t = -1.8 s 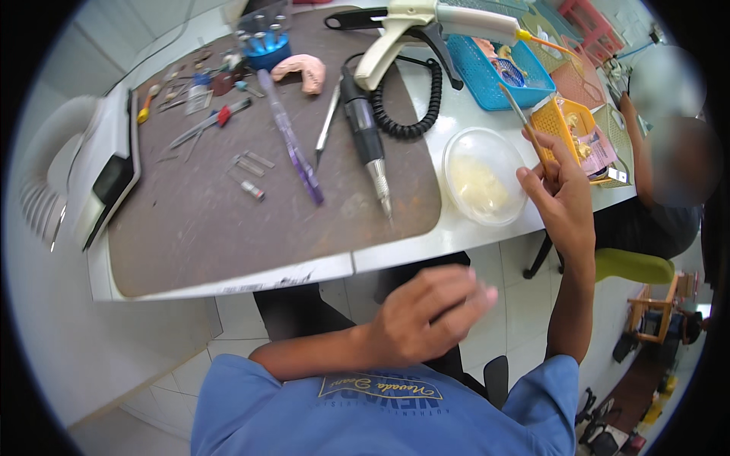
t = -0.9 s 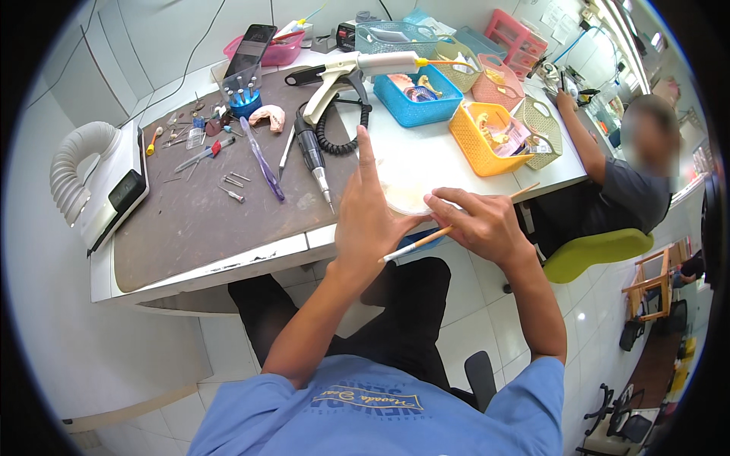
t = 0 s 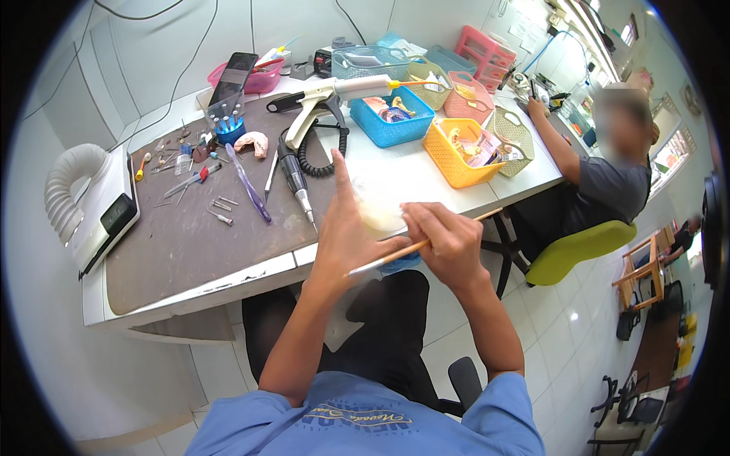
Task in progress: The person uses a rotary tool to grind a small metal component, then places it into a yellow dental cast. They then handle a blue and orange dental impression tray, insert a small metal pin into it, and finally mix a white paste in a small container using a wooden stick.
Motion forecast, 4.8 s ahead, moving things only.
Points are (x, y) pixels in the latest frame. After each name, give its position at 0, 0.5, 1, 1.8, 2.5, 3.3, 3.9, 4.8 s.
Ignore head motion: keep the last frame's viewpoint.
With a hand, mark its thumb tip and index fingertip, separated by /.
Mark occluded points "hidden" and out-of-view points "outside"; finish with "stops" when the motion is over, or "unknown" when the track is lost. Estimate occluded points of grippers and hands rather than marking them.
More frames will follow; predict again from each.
clear plastic cup of pale yellow paste: (382, 207) (377, 212) (388, 217) (377, 249) (353, 234) (326, 261) stops
clear round plastic lid: (383, 201) (380, 205) (389, 196) (412, 177) (408, 169) stops
long wooden-handled brush: (424, 243) (429, 249) (432, 234) (420, 181) (533, 217) (424, 230) (415, 221) (419, 242)
left hand: (407, 233)/(327, 152) (394, 236)/(332, 153) (402, 240)/(333, 162) (396, 277)/(320, 183) (380, 268)/(282, 179) (351, 298)/(265, 201) unknown
right hand: (409, 216)/(409, 205) (408, 242)/(404, 221) (420, 204)/(414, 188) (403, 177)/(407, 163) (542, 237)/(517, 195) (389, 230)/(391, 225) (377, 222)/(378, 222) (388, 247)/(377, 234)

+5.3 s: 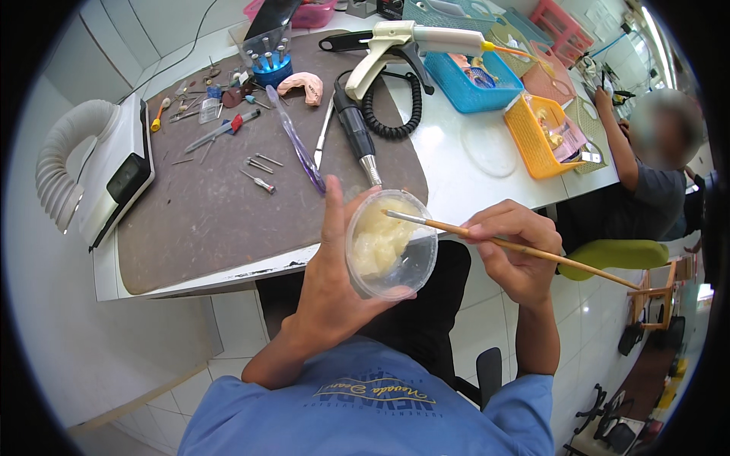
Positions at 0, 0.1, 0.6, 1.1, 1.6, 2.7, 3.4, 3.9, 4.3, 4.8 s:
clear plastic cup of pale yellow paste: (391, 245) (391, 245) (390, 246) (361, 242) (352, 243) (350, 238) (346, 230) stops
long wooden-handled brush: (512, 246) (507, 247) (507, 222) (548, 245) (501, 299) (487, 263) (441, 327) (427, 339) (435, 334) (427, 338)
right hand: (475, 244)/(469, 230) (472, 244)/(466, 230) (475, 216)/(467, 212) (530, 242)/(524, 228) (448, 275)/(436, 264) (445, 260)/(443, 238) (397, 303)/(395, 286) (393, 315)/(394, 302) (407, 318)/(406, 309) (400, 325)/(393, 308)

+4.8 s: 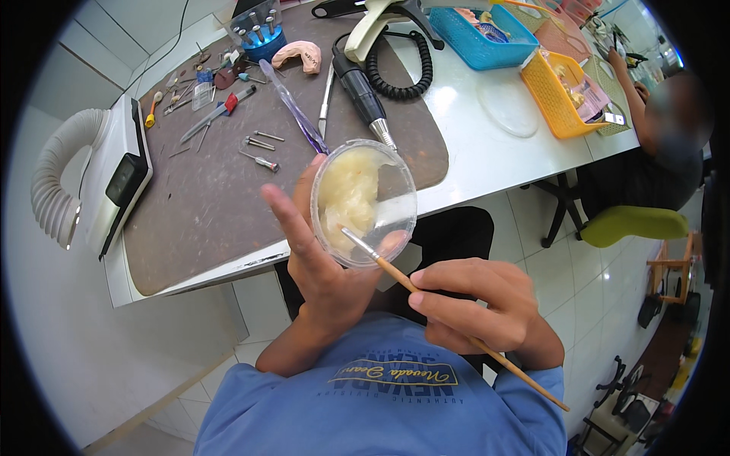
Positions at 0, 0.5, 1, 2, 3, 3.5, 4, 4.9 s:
long wooden-handled brush: (455, 320) (515, 275) (521, 270) (552, 242) (539, 275) (549, 261) (563, 238) (566, 255)
left hand: (396, 229)/(257, 182) (403, 234)/(263, 186) (401, 237)/(271, 186) (404, 233)/(281, 176) (395, 230)/(273, 178) (401, 229)/(283, 175) (400, 232)/(282, 175) (404, 241)/(288, 152)
right hand: (425, 306)/(417, 290) (483, 276)/(486, 253) (479, 246)/(469, 231) (485, 216)/(482, 211) (478, 244)/(459, 233) (479, 230)/(474, 219) (480, 209)/(483, 206) (520, 229)/(517, 216)

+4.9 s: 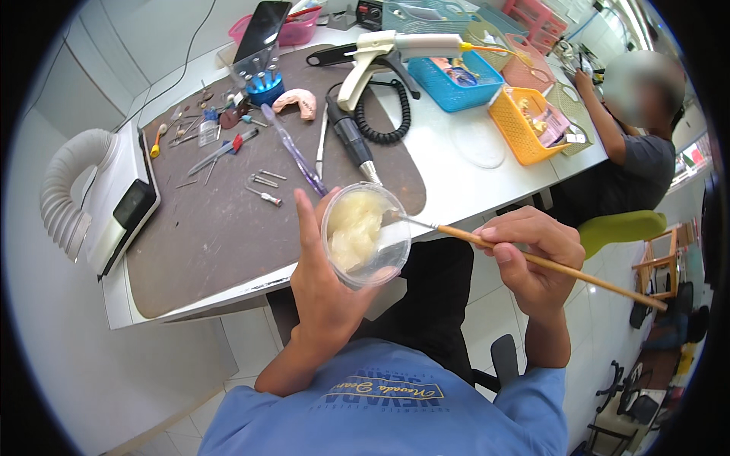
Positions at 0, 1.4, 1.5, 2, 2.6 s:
long wooden-handled brush: (530, 258) (457, 320) (448, 328) (459, 334) (504, 285)
left hand: (393, 265)/(295, 189) (393, 259)/(285, 200) (393, 260)/(285, 199) (393, 258)/(286, 199) (392, 260)/(314, 197)
right hand: (489, 242)/(486, 232) (415, 299)/(416, 287) (408, 301)/(401, 293) (422, 309)/(419, 296) (449, 261)/(446, 251)

